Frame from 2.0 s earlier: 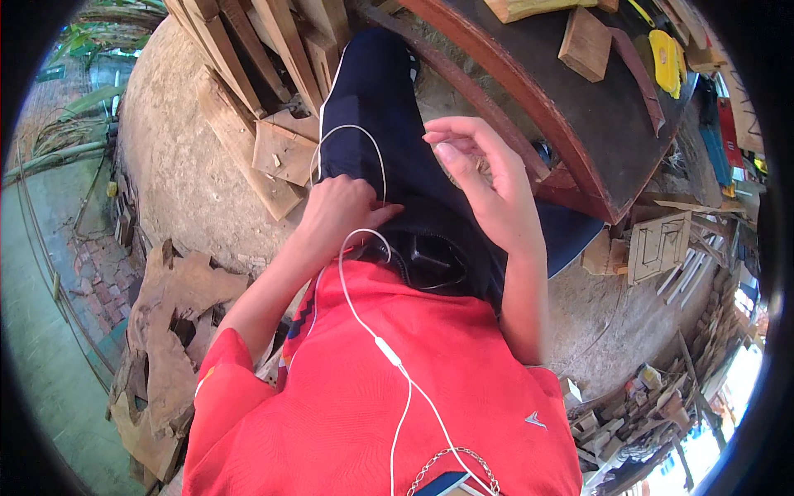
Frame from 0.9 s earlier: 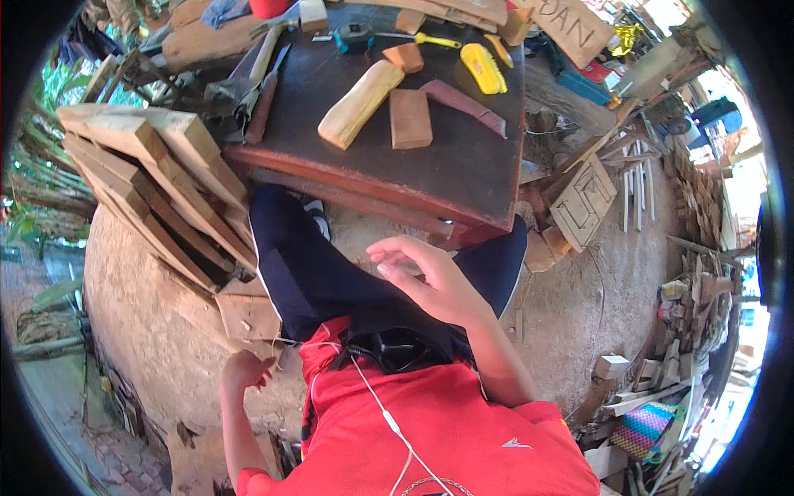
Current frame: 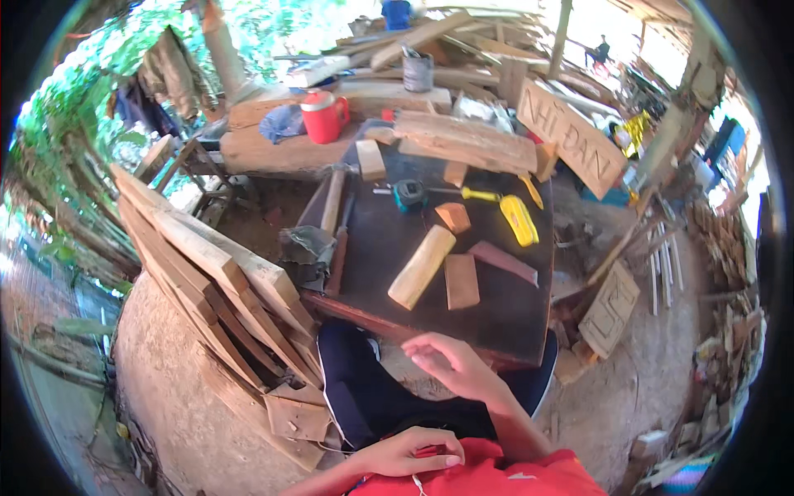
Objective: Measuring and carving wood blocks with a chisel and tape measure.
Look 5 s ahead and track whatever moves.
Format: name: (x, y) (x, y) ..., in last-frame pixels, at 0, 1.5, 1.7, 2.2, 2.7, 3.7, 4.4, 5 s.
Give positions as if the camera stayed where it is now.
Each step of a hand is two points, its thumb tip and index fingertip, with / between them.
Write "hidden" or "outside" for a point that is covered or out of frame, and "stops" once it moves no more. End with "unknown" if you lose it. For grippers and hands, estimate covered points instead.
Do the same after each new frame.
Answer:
reddish-brown rectangular wood block: (462, 281) (446, 285) stops
blue and black tape measure: (408, 195) (408, 195) (408, 195) (408, 195) (408, 195) (410, 192) (468, 203) (512, 340)
left hand: (453, 460)/(459, 459) (430, 290)/(417, 260) (451, 307)/(438, 269) (454, 311)/(437, 267) (409, 275)/(397, 252) (417, 209)/(399, 174) (461, 225)/(485, 178) (447, 332)/(462, 266)
right hand: (422, 357)/(412, 346) (451, 312)/(468, 280) (472, 304)/(481, 282) (481, 301)/(484, 286) (484, 299)/(489, 281) (482, 297)/(489, 277) (492, 303)/(514, 271) (511, 338)/(516, 320)

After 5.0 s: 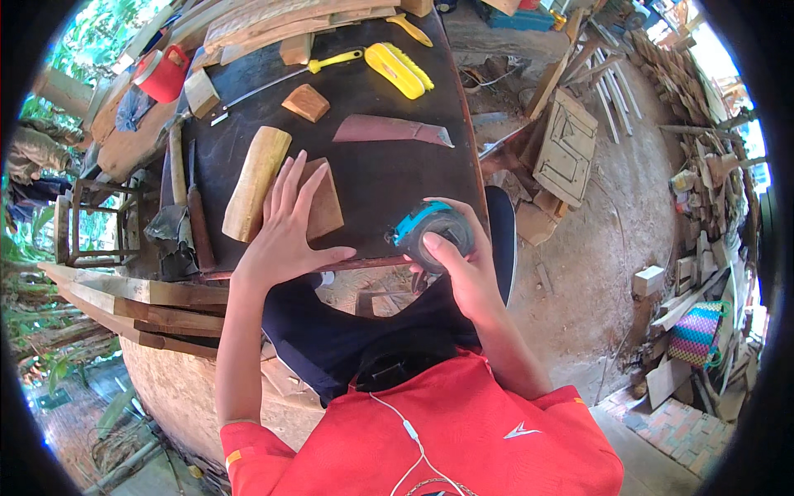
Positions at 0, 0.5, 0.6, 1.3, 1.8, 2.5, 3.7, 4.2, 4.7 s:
reddish-brown rectangular wood block: (321, 198) (340, 217) (343, 218) (322, 222) stops
blue and black tape measure: (433, 236) (426, 238) (425, 238) (355, 233) (355, 228) (435, 188) (445, 192) stops
left hand: (350, 250)/(328, 163) (366, 251)/(300, 203) (365, 255)/(302, 209) (295, 260)/(310, 264) (321, 243)/(334, 254) (288, 241)/(292, 247) (300, 236)/(299, 236) stops
right hand: (428, 238)/(430, 205) (426, 235)/(423, 210) (418, 235)/(418, 210) (324, 256)/(332, 215) (343, 236)/(355, 205) (436, 180)/(443, 147) (443, 195)/(451, 169) stops

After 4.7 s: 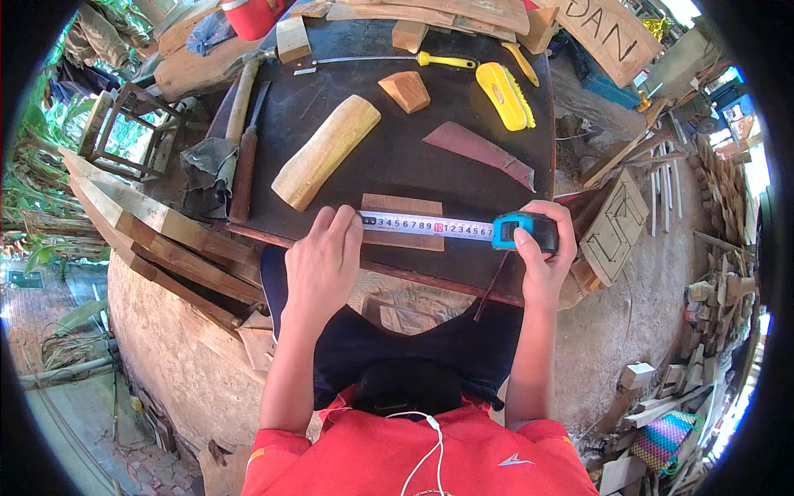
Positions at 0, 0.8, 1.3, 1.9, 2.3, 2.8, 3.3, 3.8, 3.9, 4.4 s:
reddish-brown rectangular wood block: (402, 221) (402, 221) (402, 221) (402, 221) (402, 221) (402, 221) (399, 162) (403, 149) stops
blue and black tape measure: (525, 233) (525, 232) (487, 226) (468, 226) (469, 225) (453, 258) (422, 225) (483, 243) (491, 246) (452, 291)
pale flat wood block: (293, 38) (293, 38) (293, 38) (288, 32) (286, 25) (341, 137) (321, 199) (367, 226) (378, 225) (386, 231)
left hand: (356, 223)/(352, 222) (355, 223)/(351, 222) (367, 213)/(359, 189) (309, 40)/(274, 31) (294, 25)/(264, 34) (288, 161)/(349, 135) (329, 258)/(286, 215) (403, 280)/(352, 228) (418, 288)/(369, 234) (424, 312)/(385, 251)
right hand: (516, 231)/(530, 210) (516, 229)/(531, 209) (484, 225)/(500, 202) (509, 225)/(488, 205) (484, 239)/(488, 202) (459, 262)/(452, 213) (420, 217)/(414, 197) (489, 240)/(480, 219) (501, 243)/(486, 221) (462, 295)/(442, 259)

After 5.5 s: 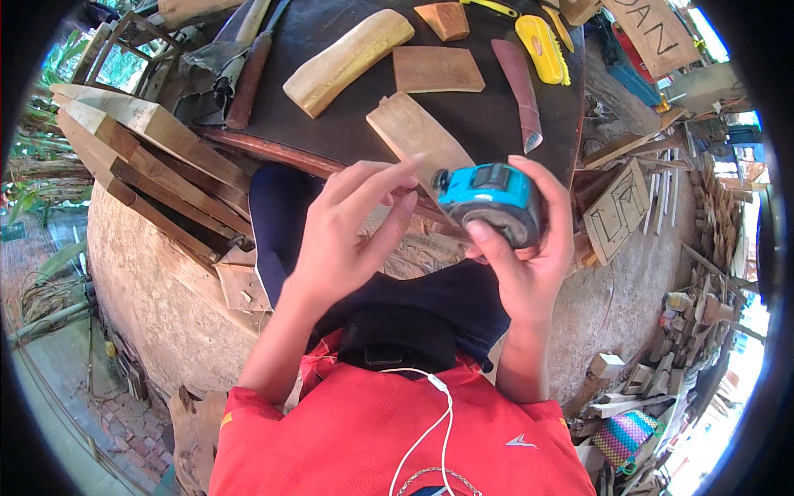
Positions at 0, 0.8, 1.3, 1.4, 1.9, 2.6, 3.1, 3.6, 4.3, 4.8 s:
blue and black tape measure: (491, 202) (509, 249) (519, 262) (519, 257) (515, 250) (516, 244) (517, 202) outside outside outside
left hand: (403, 206)/(416, 164) (393, 110)/(380, 123) (386, 86)/(368, 89) (383, 85)/(365, 90) (388, 92)/(370, 102) (386, 87)/(375, 88) (451, 177)/(456, 165) (312, 153)/(303, 126) (254, 152)/(267, 109) (273, 121)/(266, 78)
right hand: (471, 229)/(514, 162) (490, 258)/(528, 213) (502, 272)/(536, 229) (502, 267)/(537, 223) (495, 259)/(529, 222) (497, 254)/(533, 217) (493, 216)/(540, 153) outside outside (317, 4)/outside

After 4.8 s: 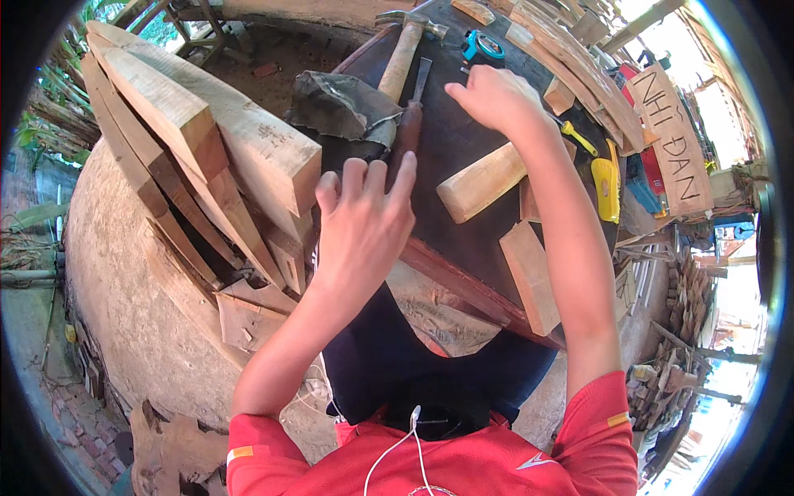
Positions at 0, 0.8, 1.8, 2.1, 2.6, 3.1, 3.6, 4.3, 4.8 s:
chisel with reddish wooden handle: (411, 124) (401, 287) (593, 307) (586, 292) (587, 289) (584, 285) (587, 286) (594, 273) (596, 271)
yellowish wooden log mallet: (489, 180) (483, 173) (613, 285) (615, 271) (622, 266) (625, 264) (626, 261) (649, 322) (663, 373)
left hand: (400, 204)/(411, 158) (466, 265)/(449, 228) (610, 331)/(641, 322) (610, 335)/(644, 331) (626, 337)/(639, 313) (632, 335)/(637, 309) (638, 332)/(635, 311) (638, 299)/(637, 291) (630, 299)/(636, 285)
right hand: (453, 86)/(479, 93) (446, 155)/(489, 146) (594, 342)/(591, 306) (601, 328)/(595, 301) (598, 335)/(588, 302) (598, 333)/(596, 302) (593, 327)/(589, 309) (632, 345)/(639, 312) (675, 427)/(691, 384)

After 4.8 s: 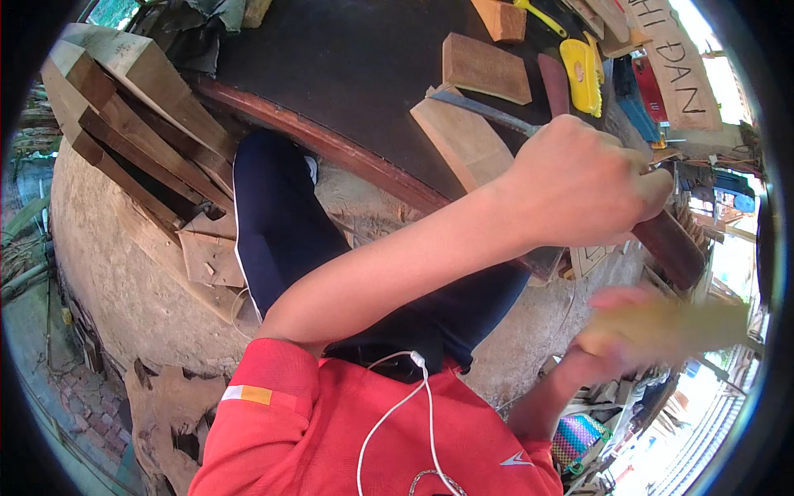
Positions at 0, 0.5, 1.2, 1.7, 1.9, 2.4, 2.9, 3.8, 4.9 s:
chisel with reddish wooden handle: (568, 159) (564, 161) (553, 159) (576, 206) (576, 201) (571, 197) (573, 180) (567, 176) (560, 172)
yellowish wooden log mallet: (664, 329) (650, 317) (622, 306) (669, 391) (660, 373) (651, 365) (639, 356) (657, 421) (635, 409)
left hand: (622, 208)/(630, 185) (611, 208)/(619, 189) (590, 205)/(599, 190) (620, 253)/(613, 240) (621, 253)/(613, 240) (617, 252)/(610, 233) (616, 231)/(619, 211) (601, 224)/(614, 206) (593, 217)/(602, 200)
right hand: (672, 414)/(698, 355) (615, 350)/(654, 312) (594, 365)/(628, 320) (648, 398)/(673, 367) (635, 378)/(648, 338) (612, 370)/(638, 323) (623, 408)/(657, 375) (622, 414)/(656, 388) (598, 398)/(640, 375)

